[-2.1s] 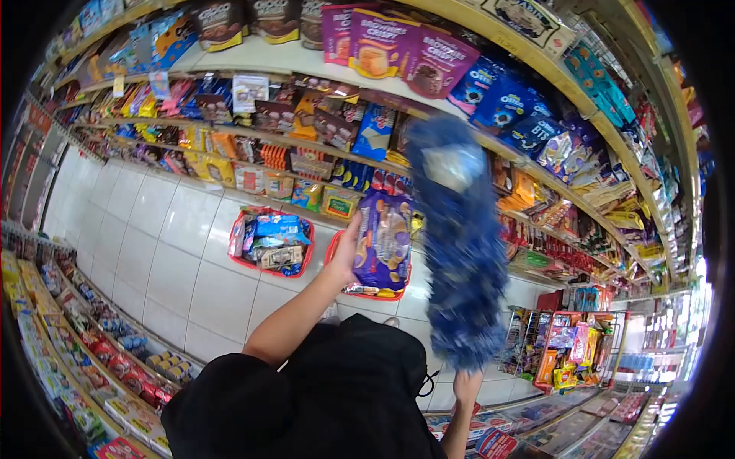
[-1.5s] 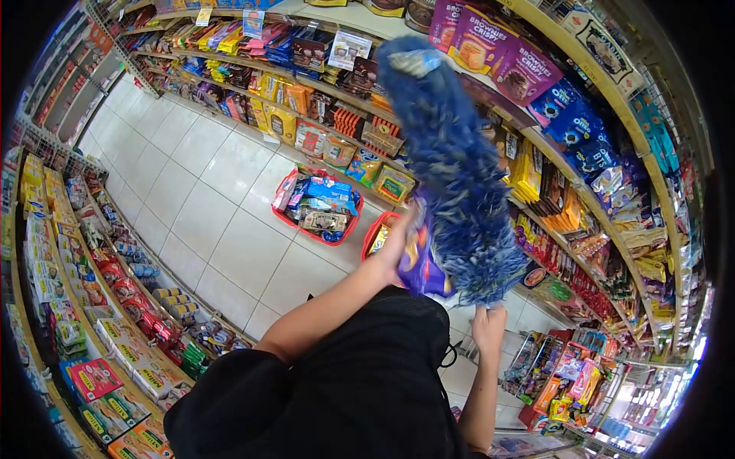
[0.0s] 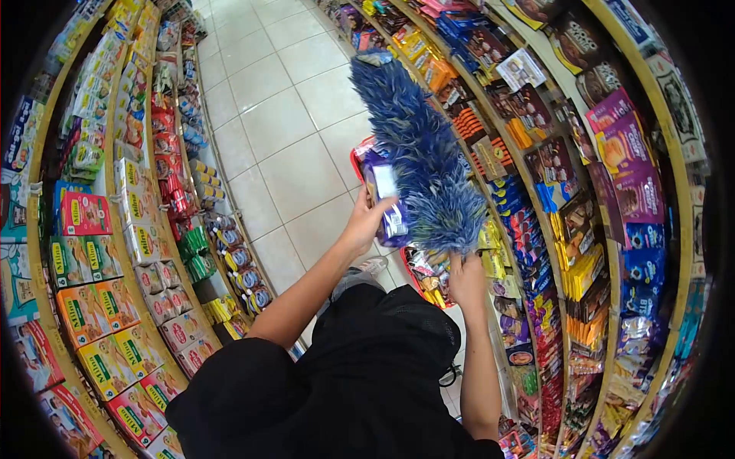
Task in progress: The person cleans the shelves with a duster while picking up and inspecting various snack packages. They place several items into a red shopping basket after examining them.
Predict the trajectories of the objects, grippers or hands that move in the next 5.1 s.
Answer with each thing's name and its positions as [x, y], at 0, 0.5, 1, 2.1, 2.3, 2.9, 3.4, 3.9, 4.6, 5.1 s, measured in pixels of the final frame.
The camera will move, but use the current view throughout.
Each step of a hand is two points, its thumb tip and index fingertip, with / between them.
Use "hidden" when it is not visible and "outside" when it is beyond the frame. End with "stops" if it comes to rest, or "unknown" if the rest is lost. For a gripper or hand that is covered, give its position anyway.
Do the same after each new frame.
blue fluffy duster: [418, 155] [419, 175] [498, 165] [512, 190] [514, 199] [451, 171] [464, 189] [499, 188] [470, 193] [471, 189]
purple biscuit pack: [386, 201] [367, 166] [435, 181] [396, 169] [389, 154] [417, 206] [427, 218] [452, 233] [434, 221] [430, 238]
left hand: [387, 193]/[382, 182] [377, 149]/[381, 151] [439, 182]/[428, 168] [370, 146]/[412, 147] [373, 139]/[421, 145] [414, 172]/[426, 179] [432, 182]/[442, 187] [449, 210]/[459, 211] [437, 176]/[463, 193] [439, 208]/[436, 200]
right hand: [454, 255]/[458, 259] [457, 287]/[459, 288] [496, 269]/[495, 273] [501, 305]/[498, 309] [497, 310]/[495, 316] [479, 285]/[481, 291] [478, 302]/[481, 305] [489, 303]/[488, 309] [478, 307]/[478, 312] [478, 299]/[480, 304]

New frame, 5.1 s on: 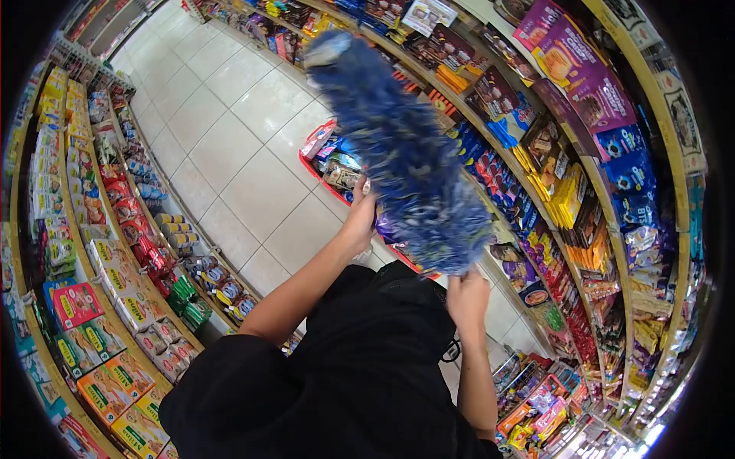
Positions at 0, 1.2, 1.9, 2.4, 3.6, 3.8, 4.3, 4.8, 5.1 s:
blue fluffy duster: [400, 155] [380, 137] [382, 200] [377, 178] [372, 171] stops
purple biscuit pack: [380, 218] [393, 186] [343, 188] [309, 267] [498, 249] [523, 273] [633, 307] [658, 285] [661, 281]
left hand: [377, 185]/[375, 176] [397, 206]/[348, 161] [352, 207]/[321, 185] [312, 272]/[295, 263] [468, 234]/[472, 228] [505, 254]/[504, 243] [625, 324]/[626, 283] [652, 300]/[654, 265] [653, 296]/[658, 269]
right hand: [450, 265]/[457, 269] [425, 246]/[434, 254] [415, 262]/[424, 270] [390, 223]/[396, 220] [519, 293]/[521, 263] [524, 321]/[545, 296] [618, 321]/[628, 327] [645, 307]/[645, 299] [650, 299]/[647, 287]

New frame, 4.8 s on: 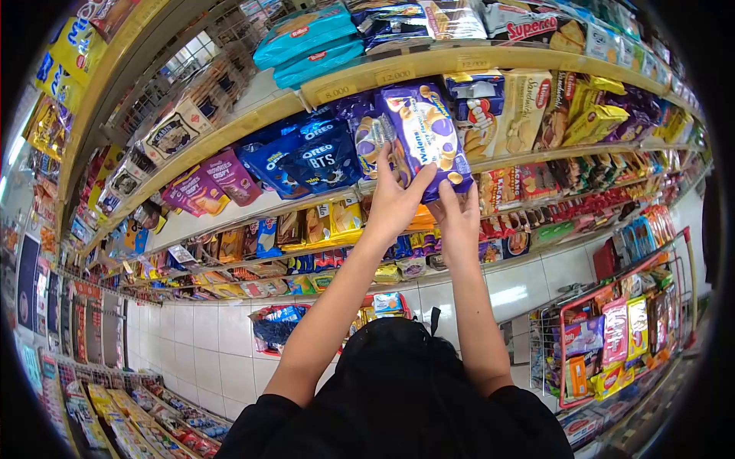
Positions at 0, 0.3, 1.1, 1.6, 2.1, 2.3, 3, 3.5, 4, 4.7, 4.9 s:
purple biscuit pack: [425, 138] [422, 127] [420, 108] [419, 109] [419, 114] [417, 113] [420, 116] stops
left hand: [431, 167]/[391, 144] [417, 171]/[390, 142] [382, 140]/[371, 106] [377, 145]/[362, 111] [381, 153]/[364, 117] [381, 152]/[362, 116] [382, 149]/[364, 120] [413, 206]/[390, 174] [337, 317]/[320, 306] [356, 388]/[348, 385] [347, 374]/[340, 375]
right hand: [445, 184]/[453, 168] [454, 157]/[443, 152] [437, 118]/[442, 114] [412, 96]/[437, 101] [408, 89]/[416, 101] [408, 86]/[405, 100] [409, 90]/[410, 105] [419, 120]/[418, 128] [398, 102]/[414, 86] [361, 110]/[361, 100] [364, 103]/[368, 93]

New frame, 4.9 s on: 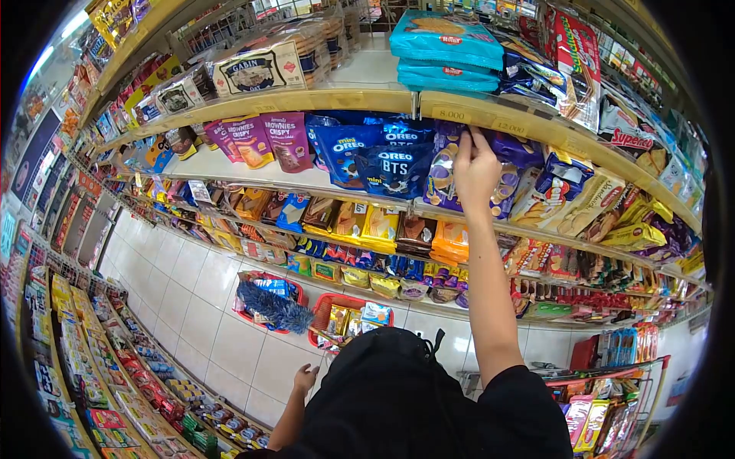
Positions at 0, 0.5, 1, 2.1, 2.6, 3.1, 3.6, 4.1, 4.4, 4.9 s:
blue fluffy duster: [274, 306] [274, 306] [274, 306] [274, 306] [274, 306] [274, 306] [274, 306] [226, 274] [242, 280] [364, 370]
purple biscuit pack: [509, 174] [511, 172] [505, 171] [508, 172] [490, 190] stops
left hand: [318, 369]/[309, 367] [321, 379]/[314, 375] [324, 375]/[319, 374] [324, 378]/[318, 378] [300, 356]/[305, 372] [296, 421]/[295, 422] [264, 358]/[265, 361] [272, 352]/[275, 354] [273, 366]/[275, 369] [302, 333]/[303, 331]
right hand: [466, 134]/[470, 125] [516, 163]/[498, 168] [514, 130]/[509, 140] [509, 160]/[510, 163] [414, 281]/[414, 287] [419, 391]/[419, 395] [374, 344]/[378, 348] [304, 328]/[310, 320] [305, 327]/[308, 319] [362, 429]/[369, 428]

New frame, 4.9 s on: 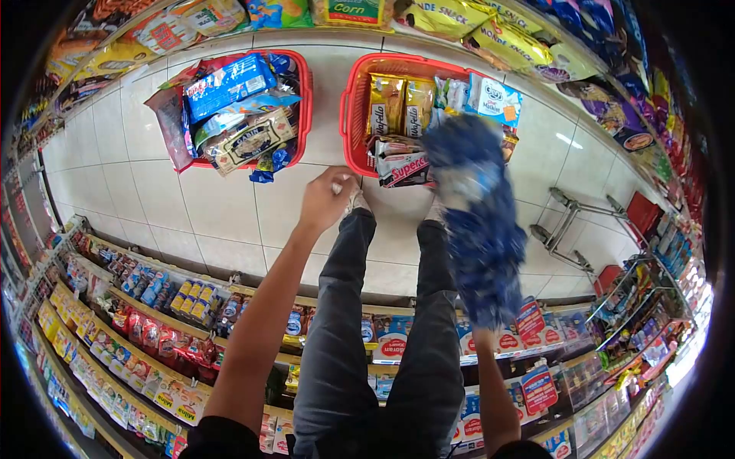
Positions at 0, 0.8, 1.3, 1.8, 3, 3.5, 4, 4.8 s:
blue fluffy duster: [480, 224] [479, 300] [558, 318] hidden hidden hidden hidden hidden
Superco cracker pack: [408, 171] [444, 173] outside hidden hidden outside hidden outside
left hand: [351, 182]/[348, 171] [420, 185]/[419, 164] outside/[479, 410] unknown
right hand: [472, 317]/[479, 311] [467, 356]/[472, 358] [516, 389]/[523, 382] outside unknown

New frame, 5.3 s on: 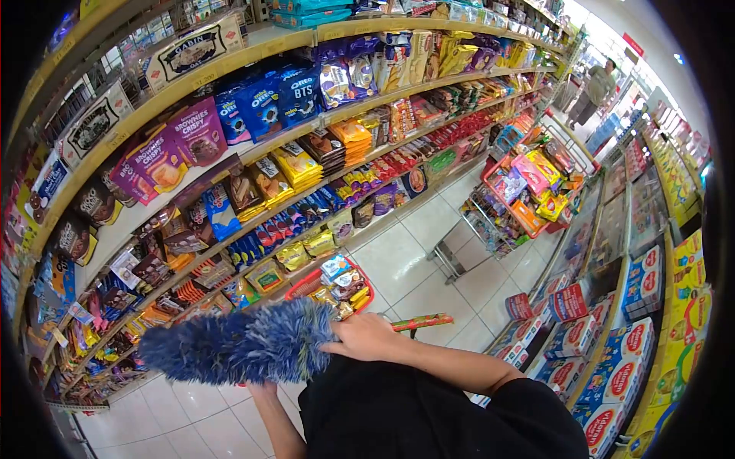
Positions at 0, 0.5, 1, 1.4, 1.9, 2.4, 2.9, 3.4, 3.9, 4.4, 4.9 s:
blue fluffy duster: [241, 344] [245, 294] [295, 340] [280, 373] [251, 358] [257, 352] stops
Superco cracker pack: [279, 372] [295, 355] [236, 340] [247, 374] [306, 403] [304, 382] [285, 308] [322, 232] [391, 168] [385, 161] [395, 148]
left hand: [229, 351]/[238, 333] [251, 339]/[270, 327] [238, 347]/[225, 343] [256, 374]/[246, 381] [304, 403]/[303, 411] [304, 384]/[299, 389] [271, 310]/[267, 299] [313, 230]/[336, 224] [387, 169]/[373, 170] [365, 175]/[362, 166] [354, 191]/[393, 168]
right hand: [323, 349]/[343, 331] [329, 322]/[348, 317] [345, 343]/[361, 335] [311, 352]/[326, 345] [290, 339]/[293, 335] [315, 329]/[307, 319] [325, 294]/[329, 295] [354, 283]/[345, 254] [414, 184]/[408, 172] [426, 156]/[420, 128] [425, 139]/[415, 143]

